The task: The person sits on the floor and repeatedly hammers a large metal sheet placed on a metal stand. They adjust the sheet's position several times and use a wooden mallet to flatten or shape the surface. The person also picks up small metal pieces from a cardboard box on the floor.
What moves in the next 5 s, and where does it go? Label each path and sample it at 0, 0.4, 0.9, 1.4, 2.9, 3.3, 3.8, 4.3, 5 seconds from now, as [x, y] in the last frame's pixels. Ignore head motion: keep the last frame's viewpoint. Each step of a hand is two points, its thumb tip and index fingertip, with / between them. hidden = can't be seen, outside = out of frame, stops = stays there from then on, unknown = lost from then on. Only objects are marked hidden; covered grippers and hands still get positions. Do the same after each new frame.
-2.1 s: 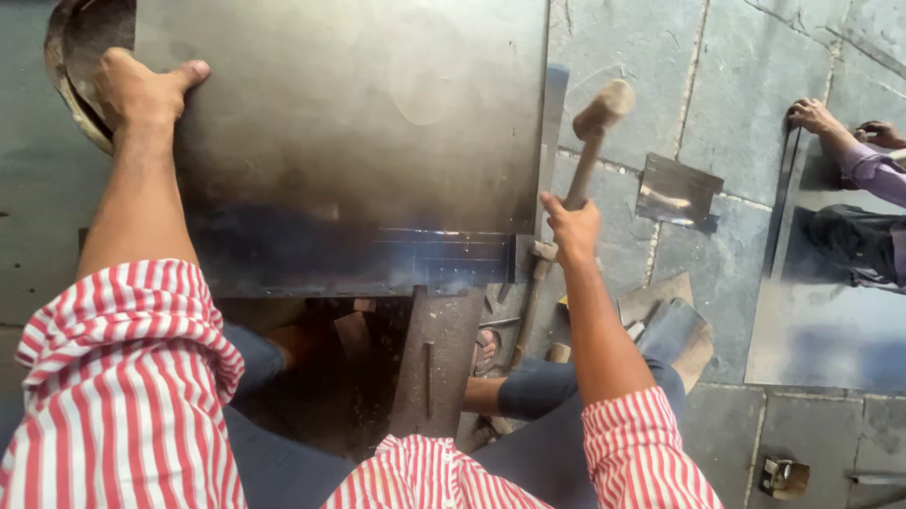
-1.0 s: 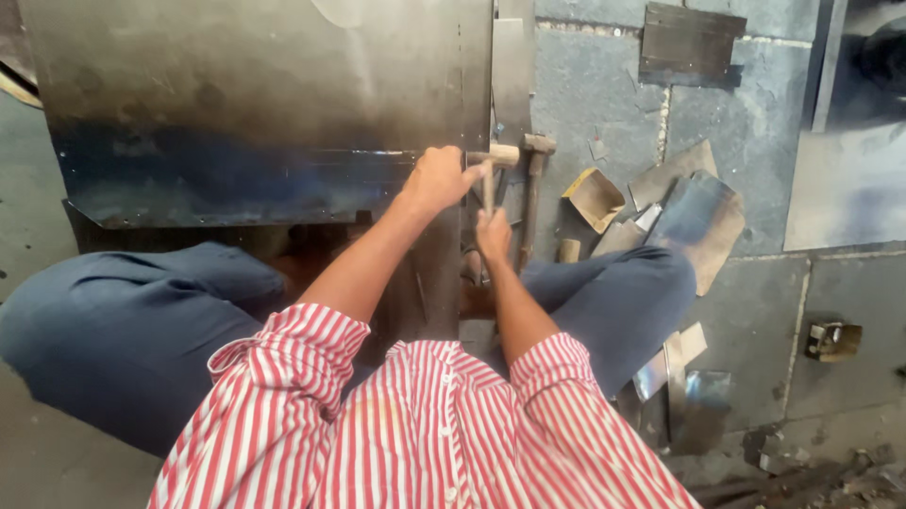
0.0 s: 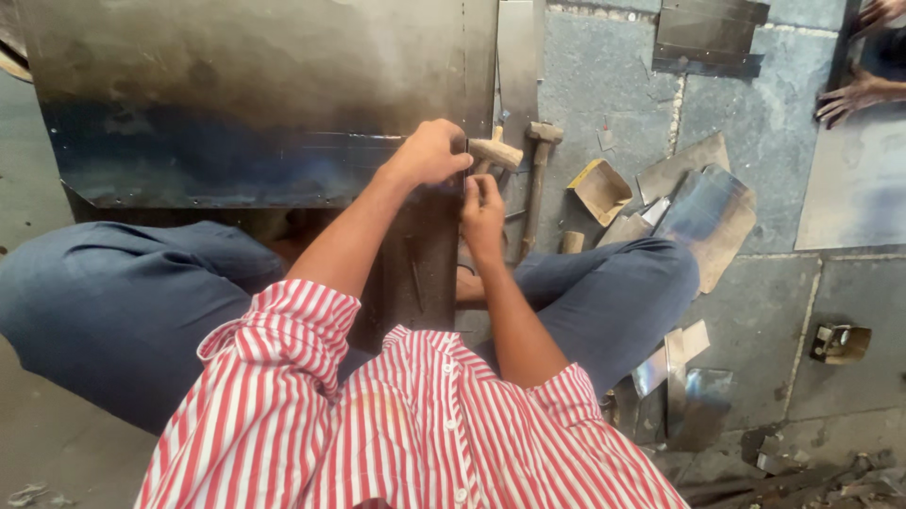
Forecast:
large metal sheet: [266, 64] [277, 62] [272, 69] [278, 44] outside outside [145, 3] [244, 7] [211, 57]
left hand: [468, 159]/[461, 153] [471, 145]/[463, 148] [493, 129]/[486, 133] [502, 139]/[481, 129] [281, 136]/[275, 153] [213, 183]/[156, 143] [213, 202]/[176, 178] [233, 207]/[197, 179] [219, 230]/[202, 224]
right hand: [471, 180]/[468, 181] [474, 182]/[474, 177] [473, 181]/[480, 172] [429, 185]/[411, 173] [473, 160]/[463, 156] [439, 178]/[432, 175] [444, 184]/[437, 184] [426, 187]/[414, 187] [384, 227]/[376, 238]

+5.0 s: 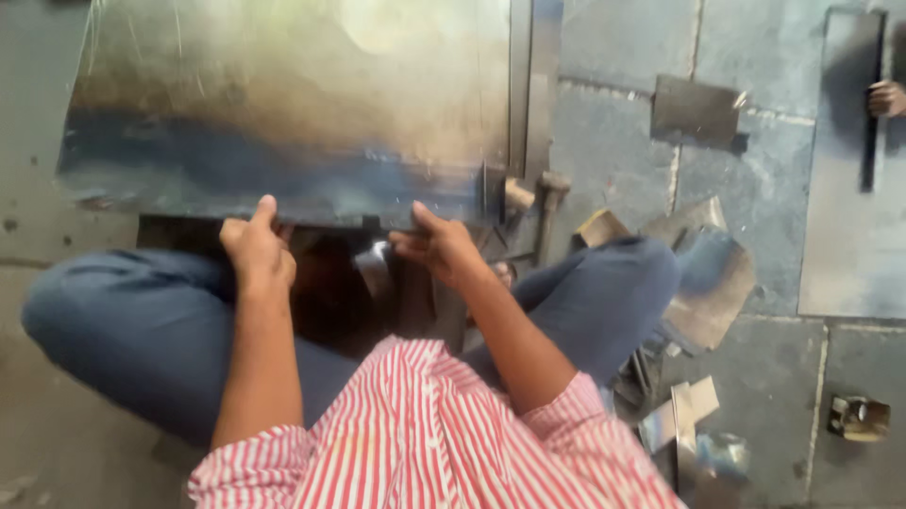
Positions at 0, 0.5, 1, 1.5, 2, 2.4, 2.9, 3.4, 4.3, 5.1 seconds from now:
large metal sheet: [297, 78] [317, 97] [327, 79] [327, 79] [328, 102] [336, 109] [329, 126] [324, 116] [307, 96] [305, 84]
wooden mallet: [515, 199] [515, 199] [497, 181] [530, 146] [543, 127] [452, 124] [443, 133] [444, 171] [549, 117] [429, 82]
left hand: [278, 209]/[264, 205] [328, 198]/[328, 219] [344, 167]/[343, 181] [415, 172]/[404, 194] [421, 168]/[409, 192] [422, 168]/[413, 185] [414, 172]/[412, 195] [403, 160]/[407, 180] [357, 139]/[361, 156] [367, 137]/[369, 154]
right hand: [416, 221]/[408, 232] [548, 178]/[544, 179] [464, 228]/[475, 227] [522, 203]/[527, 210] [557, 214]/[546, 224] [496, 217]/[501, 219] [488, 228]/[496, 226] [476, 256]/[484, 250] [568, 206]/[557, 221] [489, 187]/[501, 189]

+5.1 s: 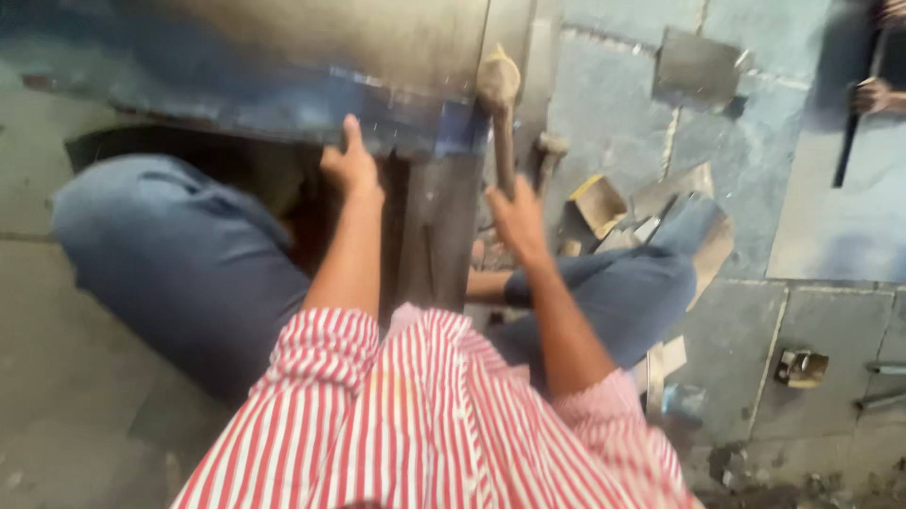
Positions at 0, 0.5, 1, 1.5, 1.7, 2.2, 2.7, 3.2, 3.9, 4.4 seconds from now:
large metal sheet: [269, 42] [270, 67] [267, 57] [276, 54] [279, 63] [262, 25] outside outside outside outside
wooden mallet: [503, 124] [536, 165] [515, 181] [549, 150] [586, 241] [530, 132] outside outside hidden hidden
left hand: [347, 109]/[348, 127] [346, 120]/[350, 143] [348, 115]/[347, 134] [354, 135]/[356, 152] [353, 159]/[352, 178] [361, 202]/[348, 222] outside outside outside outside
right hand: [493, 177]/[506, 178] [501, 218]/[508, 217] [484, 229]/[490, 230] [505, 204]/[510, 204] [548, 230]/[533, 219] [495, 199]/[499, 193] outside outside outside outside

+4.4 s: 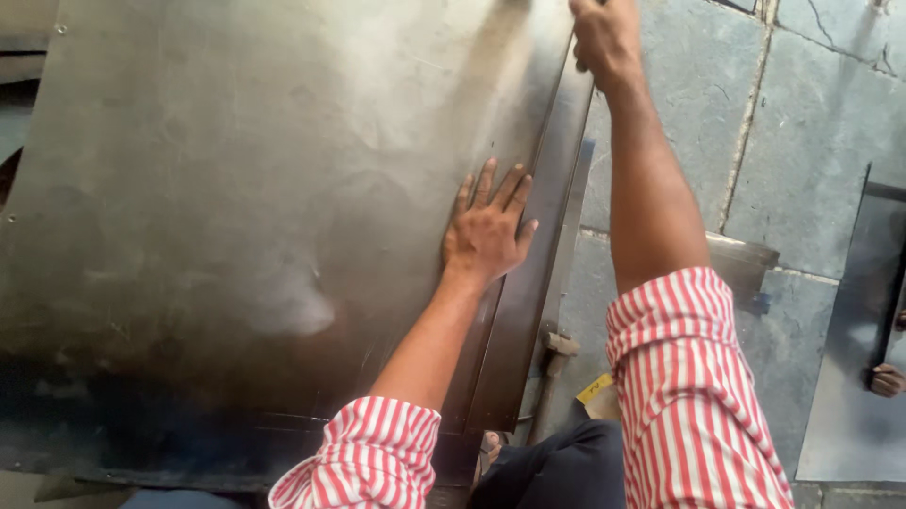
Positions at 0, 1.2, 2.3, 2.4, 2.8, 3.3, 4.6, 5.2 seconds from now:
large metal sheet: [283, 191] [289, 190] [287, 183] [290, 188] [287, 188] [285, 194] [239, 261] [242, 264]
wooden mallet: hidden [679, 8] [651, 5] [648, 5] hidden hidden [565, 300] [552, 302]
left hand: [532, 225]/[526, 177] [525, 223]/[542, 193] [517, 220]/[544, 194] [517, 218]/[543, 192] [520, 223]/[542, 194] [526, 219]/[537, 186] outside outside
right hand: outside/[582, 15] outside/[653, 9] outside/[623, 16] outside/[630, 6] outside outside [512, 356]/[545, 350] [501, 365]/[526, 352]

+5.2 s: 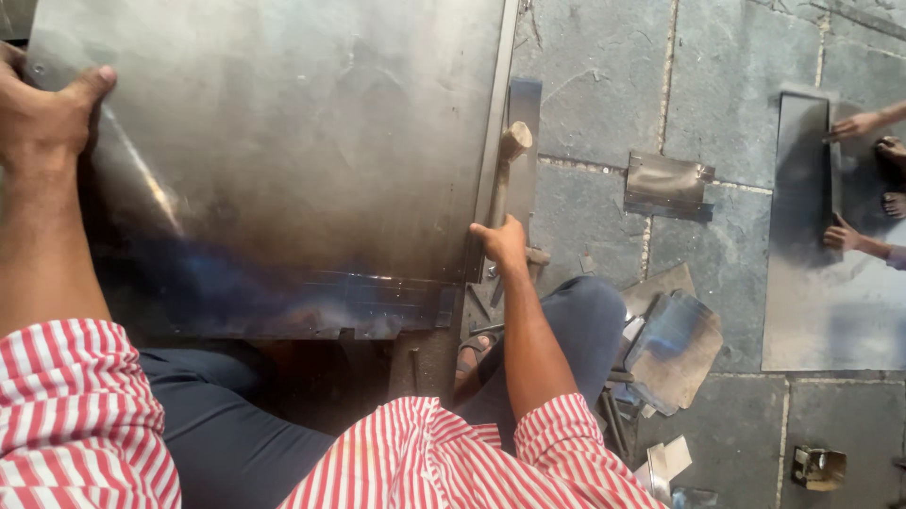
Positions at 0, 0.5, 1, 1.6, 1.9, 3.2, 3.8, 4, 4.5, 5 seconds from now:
large metal sheet: [269, 134] [279, 133] [297, 137] [311, 131] [293, 146] [286, 202] [287, 201] [289, 191] [292, 223] [290, 189]
wooden mallet: [507, 173] [509, 170] [507, 171] [508, 167] [493, 172] [495, 181] [495, 180] [496, 180] [583, 340] [541, 233]
left hand: [97, 91]/[41, 70] [116, 83]/[67, 67] [153, 93]/[90, 85] [159, 141]/[101, 140] [138, 169]/[76, 167] [353, 256]/[343, 227] [372, 271]/[363, 239] [371, 262]/[363, 234] [394, 248]/[391, 229] [489, 208]/[475, 161]
right hand: [473, 226]/[493, 222] [477, 230]/[502, 222] [481, 232]/[502, 224] [479, 228]/[499, 223] [468, 234]/[492, 226] [469, 239]/[499, 230] [468, 237]/[495, 232] [468, 237]/[488, 234] [538, 327]/[526, 326] [511, 287]/[512, 283]

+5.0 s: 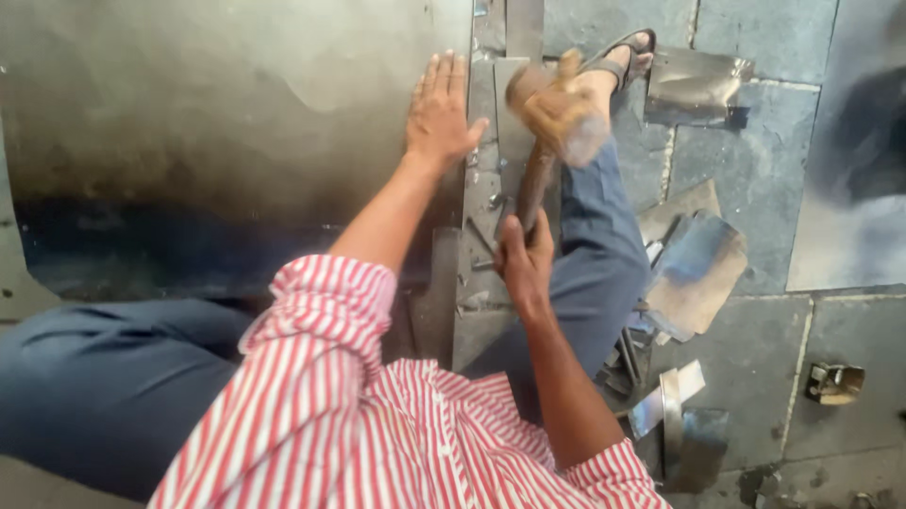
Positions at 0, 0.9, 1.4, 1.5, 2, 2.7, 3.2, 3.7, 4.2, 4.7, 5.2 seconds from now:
large metal sheet: [234, 113] [240, 83] [237, 61] [242, 59] [235, 44] [228, 31] [236, 13] [238, 18] [233, 46] [225, 18] [235, 81]
wooden mallet: [545, 148] outside outside outside outside outside outside outside outside [511, 54] [681, 83]
left hand: [482, 123]/[460, 61] [468, 110]/[466, 44] [470, 106]/[471, 41] [468, 110]/[466, 46] [466, 111]/[464, 47] [467, 109]/[462, 42] [468, 103]/[469, 36] [467, 102]/[464, 34] [476, 99]/[458, 32] [439, 98]/[430, 45] [436, 225]/[434, 142]
right hand: [509, 218]/[512, 213] [547, 26]/[533, 55] outside/[526, 11] outside outside outside outside outside outside [502, 118]/[503, 132] [605, 148]/[599, 156]

